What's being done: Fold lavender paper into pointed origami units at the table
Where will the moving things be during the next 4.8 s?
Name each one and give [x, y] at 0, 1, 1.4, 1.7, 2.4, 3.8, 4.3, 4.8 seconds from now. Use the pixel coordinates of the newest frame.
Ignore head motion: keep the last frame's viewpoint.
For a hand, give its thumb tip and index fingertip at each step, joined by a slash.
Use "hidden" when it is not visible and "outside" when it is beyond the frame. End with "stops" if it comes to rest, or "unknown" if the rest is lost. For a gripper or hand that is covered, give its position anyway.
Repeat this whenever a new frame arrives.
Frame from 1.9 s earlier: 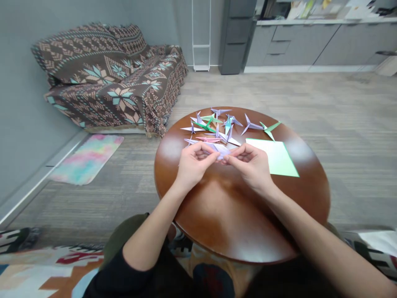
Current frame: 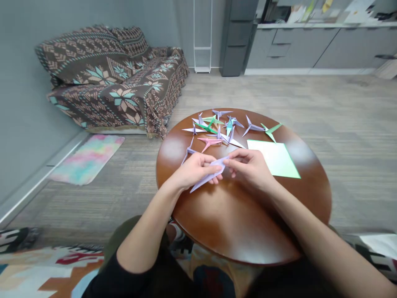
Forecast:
left hand: [229, 170]/[223, 174] [226, 166]/[219, 177] [228, 170]/[222, 179] [228, 165]/[217, 169] [226, 160]/[218, 170] [228, 160]/[224, 167] [226, 159]/[222, 164] [223, 168]/[223, 176]

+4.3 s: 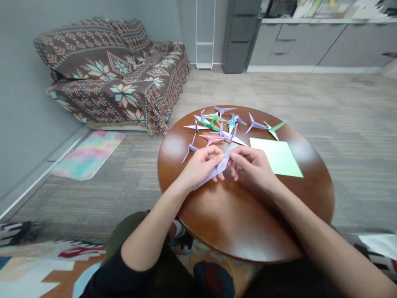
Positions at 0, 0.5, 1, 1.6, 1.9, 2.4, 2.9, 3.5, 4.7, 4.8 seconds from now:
lavender folded origami paper: [218, 167] [216, 172] [219, 174] [227, 167] [227, 166] [227, 169] [229, 161] [228, 168] [230, 166] [231, 166]
left hand: [229, 156]/[224, 161] [226, 166]/[225, 173] [230, 167]/[228, 172] [229, 154]/[225, 158] [229, 154]/[224, 159] [225, 154]/[219, 165] [231, 154]/[221, 155] [234, 157]/[226, 158] [233, 156]/[225, 160] [235, 159]/[226, 162]
right hand: [229, 155]/[230, 165] [222, 167]/[227, 168] [226, 159]/[232, 164] [224, 158]/[226, 165] [223, 159]/[226, 166] [223, 162]/[224, 168] [227, 156]/[231, 154] [224, 161]/[225, 168] [225, 157]/[228, 164] [226, 156]/[228, 162]

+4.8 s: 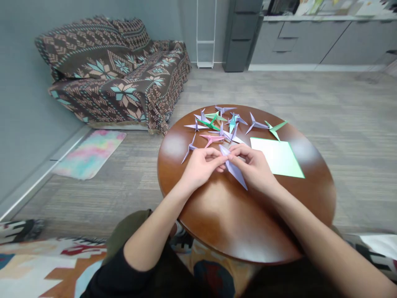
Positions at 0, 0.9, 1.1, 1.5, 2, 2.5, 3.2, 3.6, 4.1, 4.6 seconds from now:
lavender folded origami paper: [231, 166] [228, 168] [228, 169] [229, 168] [229, 164] [229, 163] [228, 161] stops
left hand: [235, 159]/[226, 162] [234, 159]/[224, 163] [234, 160]/[224, 163] [232, 157]/[226, 162] [235, 158]/[226, 162] [236, 153]/[223, 163] [228, 151]/[219, 148] [232, 155]/[224, 164] [226, 150]/[217, 158] [216, 137]/[216, 150]
right hand: [226, 156]/[228, 162] [225, 160]/[227, 166] [225, 161]/[227, 166] [226, 158]/[230, 164] [227, 155]/[231, 160] [229, 161]/[232, 165] [227, 158]/[229, 161] [224, 166]/[226, 168] [224, 159]/[225, 164] [226, 157]/[228, 163]

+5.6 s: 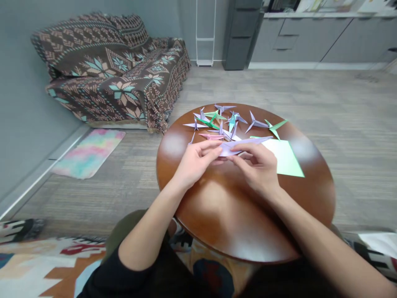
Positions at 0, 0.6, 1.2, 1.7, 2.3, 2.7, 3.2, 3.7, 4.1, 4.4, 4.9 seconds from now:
lavender folded origami paper: [231, 148] [228, 148] [229, 142] [219, 164] [224, 163] [227, 162] [227, 161] [226, 161] [225, 167] stops
left hand: [227, 149]/[227, 145] [230, 153]/[227, 154] [220, 142]/[207, 136] [227, 155]/[222, 144] [233, 152]/[235, 161] [235, 155]/[234, 169] [234, 157]/[234, 170] [232, 155]/[232, 168] [234, 156]/[234, 170] stops
right hand: [229, 156]/[231, 153] [229, 153]/[232, 154] [232, 153]/[250, 147] [219, 162]/[224, 164] [232, 148]/[236, 155] [229, 150]/[233, 157] [230, 148]/[235, 160] [233, 148]/[234, 155] [231, 149]/[234, 158] [226, 154]/[233, 157] [236, 145]/[234, 156]

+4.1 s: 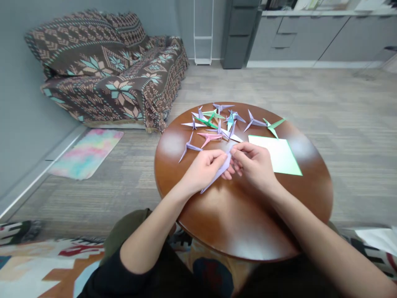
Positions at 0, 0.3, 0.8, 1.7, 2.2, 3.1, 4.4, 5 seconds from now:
lavender folded origami paper: [223, 166] [225, 165] [224, 167] [222, 169] [222, 169] [219, 166] [218, 169] [214, 164]
left hand: [232, 156]/[232, 169] [234, 155]/[234, 170] [234, 155]/[234, 168] [238, 156]/[235, 169] [236, 156]/[234, 167] [220, 166]/[219, 169] [219, 167]/[218, 173] [214, 162]/[212, 168]
right hand: [229, 149]/[232, 157] [224, 153]/[231, 156] [234, 144]/[232, 155] [224, 153]/[229, 158] [232, 145]/[231, 158] [225, 161]/[224, 166] [226, 166]/[222, 170] [224, 158]/[227, 153]

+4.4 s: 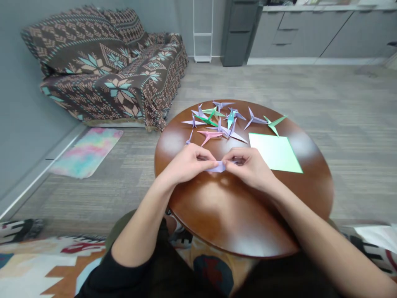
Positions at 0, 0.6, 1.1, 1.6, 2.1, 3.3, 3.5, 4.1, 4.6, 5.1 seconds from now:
lavender folded origami paper: [218, 167] [214, 162] [215, 164] [216, 163] [215, 169] [225, 142] [224, 143] stops
left hand: [219, 165]/[218, 171] [214, 160]/[212, 166] [218, 163]/[217, 164] [222, 162]/[218, 163] [231, 162]/[219, 165] [225, 151]/[224, 147] [227, 152]/[222, 151] [230, 152]/[221, 155] [226, 150]/[229, 149] [223, 145]/[224, 145]
right hand: [226, 164]/[222, 168] [224, 156]/[227, 151] [224, 159]/[223, 159] [223, 160]/[223, 159] [220, 158]/[224, 159] [225, 155]/[231, 151] [226, 154]/[232, 155] [227, 151]/[236, 158] [226, 151]/[230, 152] [229, 149]/[235, 150]

